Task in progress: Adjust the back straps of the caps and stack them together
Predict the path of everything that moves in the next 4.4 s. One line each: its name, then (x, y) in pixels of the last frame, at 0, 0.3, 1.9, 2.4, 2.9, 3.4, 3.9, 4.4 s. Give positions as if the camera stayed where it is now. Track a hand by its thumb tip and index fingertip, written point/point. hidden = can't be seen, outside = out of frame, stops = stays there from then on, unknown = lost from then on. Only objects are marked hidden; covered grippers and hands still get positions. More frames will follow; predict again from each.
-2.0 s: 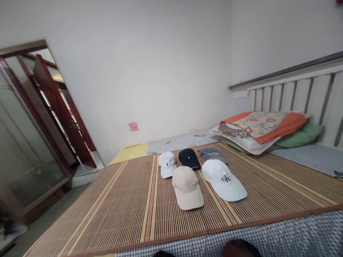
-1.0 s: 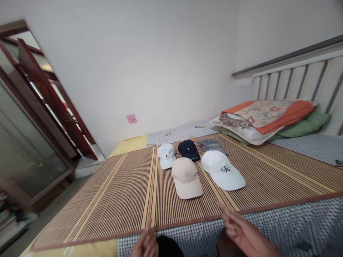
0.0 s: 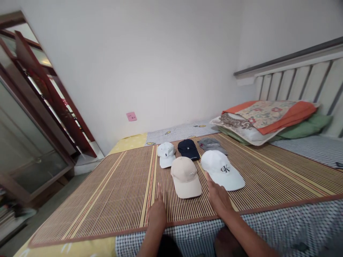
beige baseball cap: (185, 176) (185, 176) (185, 176) (185, 176) (185, 180) (180, 176) (185, 179) (179, 182)

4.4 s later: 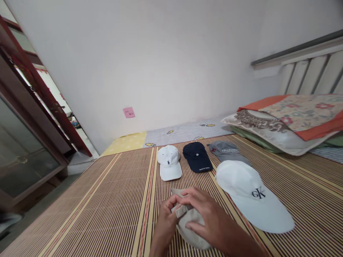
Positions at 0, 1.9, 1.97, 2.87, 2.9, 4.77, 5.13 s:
beige baseball cap: (191, 223) (214, 214) (213, 214) (115, 215) (109, 215) stops
pale blue cap with small polo logo: (169, 161) (169, 161) (169, 161) (169, 161) (169, 161) (209, 215) (206, 232)
left hand: (188, 205)/(185, 209) (207, 242)/(203, 205) (207, 238)/(206, 218) unknown
right hand: (192, 220)/(180, 207) (224, 171)/(214, 169) (221, 171)/(213, 171) (204, 183)/(201, 185) (203, 184)/(201, 186) unknown

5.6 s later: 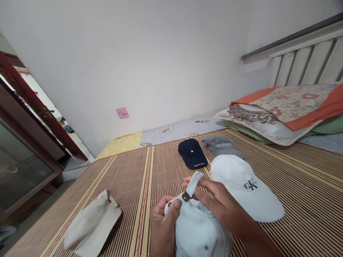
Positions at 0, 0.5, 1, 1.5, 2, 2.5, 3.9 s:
pale blue cap with small polo logo: (199, 227) (198, 227) (204, 233) (205, 233) (204, 233) (203, 232) (199, 234)
left hand: (178, 198)/(179, 206) (173, 197)/(174, 200) (194, 213)/(185, 206) (189, 217)/(184, 212) (185, 209)/(181, 199) (192, 216)/(183, 219) (176, 214)/(178, 218)
right hand: (192, 188)/(188, 191) (191, 190)/(198, 201) (191, 196)/(199, 207) (194, 198)/(204, 210) (194, 198)/(204, 211) (192, 202)/(190, 197) (195, 194)/(203, 203)

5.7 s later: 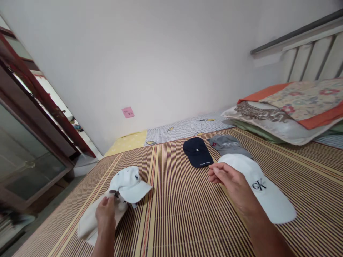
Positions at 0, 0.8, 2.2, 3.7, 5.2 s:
white CK cap: (255, 184) (255, 184) (193, 186) (206, 209) (156, 207)
right hand: (213, 167)/(210, 169) (270, 161)/(271, 159) (205, 178)/(201, 178) (199, 177)/(194, 186) (212, 166)/(210, 165)

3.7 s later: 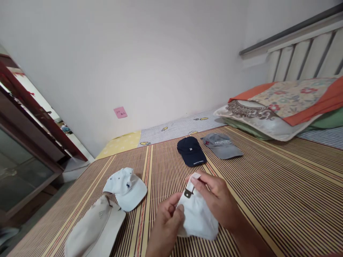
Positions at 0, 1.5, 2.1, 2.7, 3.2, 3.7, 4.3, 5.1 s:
white CK cap: (197, 213) (148, 211) (102, 228) (97, 230) stops
navy baseball cap: (191, 151) (191, 151) (191, 151) (191, 151) (190, 152) (163, 189) (185, 210) (190, 216)
left hand: (189, 204)/(193, 199) (124, 201)/(124, 193) (112, 225)/(101, 224) (159, 192)/(159, 188) (152, 194)/(150, 190) (145, 189)/(145, 181) (174, 201)/(172, 194) (187, 200)/(180, 189)
right hand: (191, 178)/(187, 187) (205, 165)/(203, 164) (196, 176)/(196, 177) (204, 170)/(202, 168) (200, 156)/(199, 157) (191, 184)/(190, 181) (198, 170)/(198, 168) (188, 177)/(187, 188)

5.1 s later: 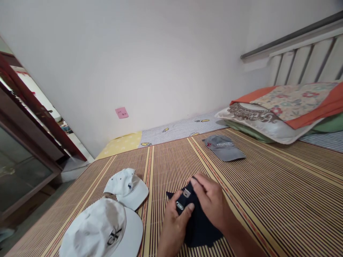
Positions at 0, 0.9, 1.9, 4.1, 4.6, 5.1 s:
navy baseball cap: (197, 218) (181, 213) (131, 179) (119, 189) stops
gray baseball cap: (223, 148) (223, 148) (223, 148) hidden (188, 197) (196, 184)
left hand: (191, 201)/(184, 190) (156, 189)/(154, 186) (129, 191)/(130, 186) unknown
right hand: (193, 178)/(192, 189) (195, 203)/(188, 195) (198, 173)/(197, 173) unknown

